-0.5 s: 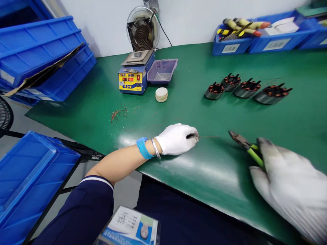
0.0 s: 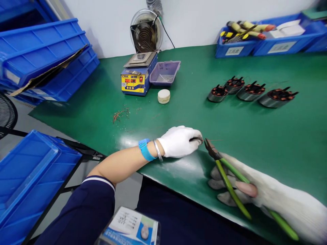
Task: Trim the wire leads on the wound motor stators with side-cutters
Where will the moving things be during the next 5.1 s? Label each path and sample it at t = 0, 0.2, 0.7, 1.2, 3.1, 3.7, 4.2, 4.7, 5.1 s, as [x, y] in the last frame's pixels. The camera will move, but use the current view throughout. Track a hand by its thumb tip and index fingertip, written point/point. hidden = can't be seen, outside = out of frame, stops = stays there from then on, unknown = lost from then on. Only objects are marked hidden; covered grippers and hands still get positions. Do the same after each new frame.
green-handled side-cutters: [223, 165] [219, 162] [289, 166] stops
copper-wound motor stator: [193, 140] [193, 140] [180, 142] hidden outside stops
copper-wound motor stator: [277, 98] [277, 98] [277, 98] [277, 98] [199, 143] [204, 146] [209, 146] [206, 145] [206, 143]
left hand: [200, 142]/[201, 143] [199, 142]/[200, 144] [187, 112]/[185, 116] [190, 115]/[189, 116] [194, 151]/[206, 115] [213, 154]/[207, 114] [212, 148]/[220, 119] [210, 145]/[216, 115] [215, 151]/[211, 112]
right hand: [227, 178]/[207, 155] [216, 169]/[205, 152] [187, 156]/[193, 132] unknown

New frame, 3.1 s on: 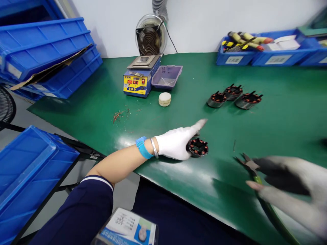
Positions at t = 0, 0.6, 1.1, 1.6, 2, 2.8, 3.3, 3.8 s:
copper-wound motor stator: [197, 147] [202, 150] [207, 150] [204, 149] [205, 147] [200, 147] [198, 148] [195, 148]
left hand: [193, 154]/[206, 119] [211, 157]/[206, 119] [210, 152]/[219, 124] [208, 149]/[215, 121] [213, 155]/[210, 117] [205, 158]/[202, 118] stops

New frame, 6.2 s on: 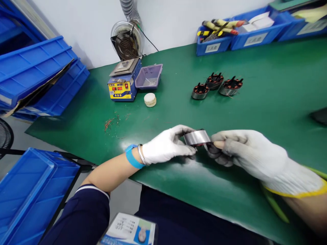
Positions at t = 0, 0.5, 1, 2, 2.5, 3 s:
green-handled side-cutters: [278, 187] [278, 187] [278, 187] [278, 187] [248, 161] [230, 146]
copper-wound motor stator: [197, 138] [196, 145] [194, 149] [180, 136] [176, 134] [177, 131]
left hand: [201, 152]/[196, 136] [191, 127]/[190, 148] [206, 169]/[195, 148] [186, 149]/[184, 129] [178, 136]/[179, 137] [181, 132]/[182, 134]
right hand: [207, 146]/[211, 150] [203, 148]/[212, 155] [200, 152]/[214, 161] unknown

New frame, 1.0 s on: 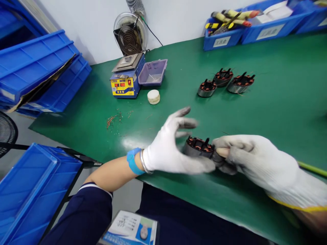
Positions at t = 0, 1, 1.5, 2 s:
green-handled side-cutters: [301, 170] [301, 170] [260, 154] [238, 146]
copper-wound motor stator: [199, 149] [184, 135] [180, 132] [181, 129]
left hand: [213, 169]/[200, 147] [190, 148]/[188, 127] [182, 134]/[182, 135] [185, 131]/[185, 132]

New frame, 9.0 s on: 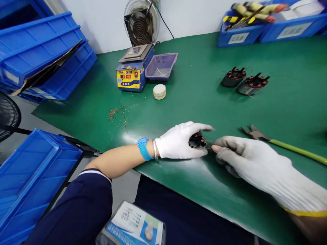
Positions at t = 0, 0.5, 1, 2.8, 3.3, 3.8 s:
copper-wound motor stator: [197, 142] [197, 146] [198, 147] [206, 135] [201, 142] [183, 115]
left hand: [203, 151]/[210, 134] [201, 149]/[205, 148] [200, 147]/[201, 148] [208, 144]/[208, 138] [208, 156]/[209, 139] [194, 124]/[182, 105]

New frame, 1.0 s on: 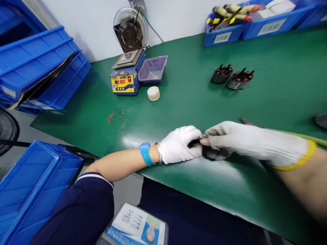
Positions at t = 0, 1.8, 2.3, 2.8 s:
copper-wound motor stator: [195, 144] [200, 131] [196, 139] [178, 114]
left hand: [198, 144]/[199, 145] [202, 140]/[203, 134] [204, 152]/[204, 135] [188, 122]/[175, 105]
right hand: [196, 139]/[212, 151] [214, 136]/[217, 152] [211, 139]/[216, 152] [186, 147]/[193, 129]

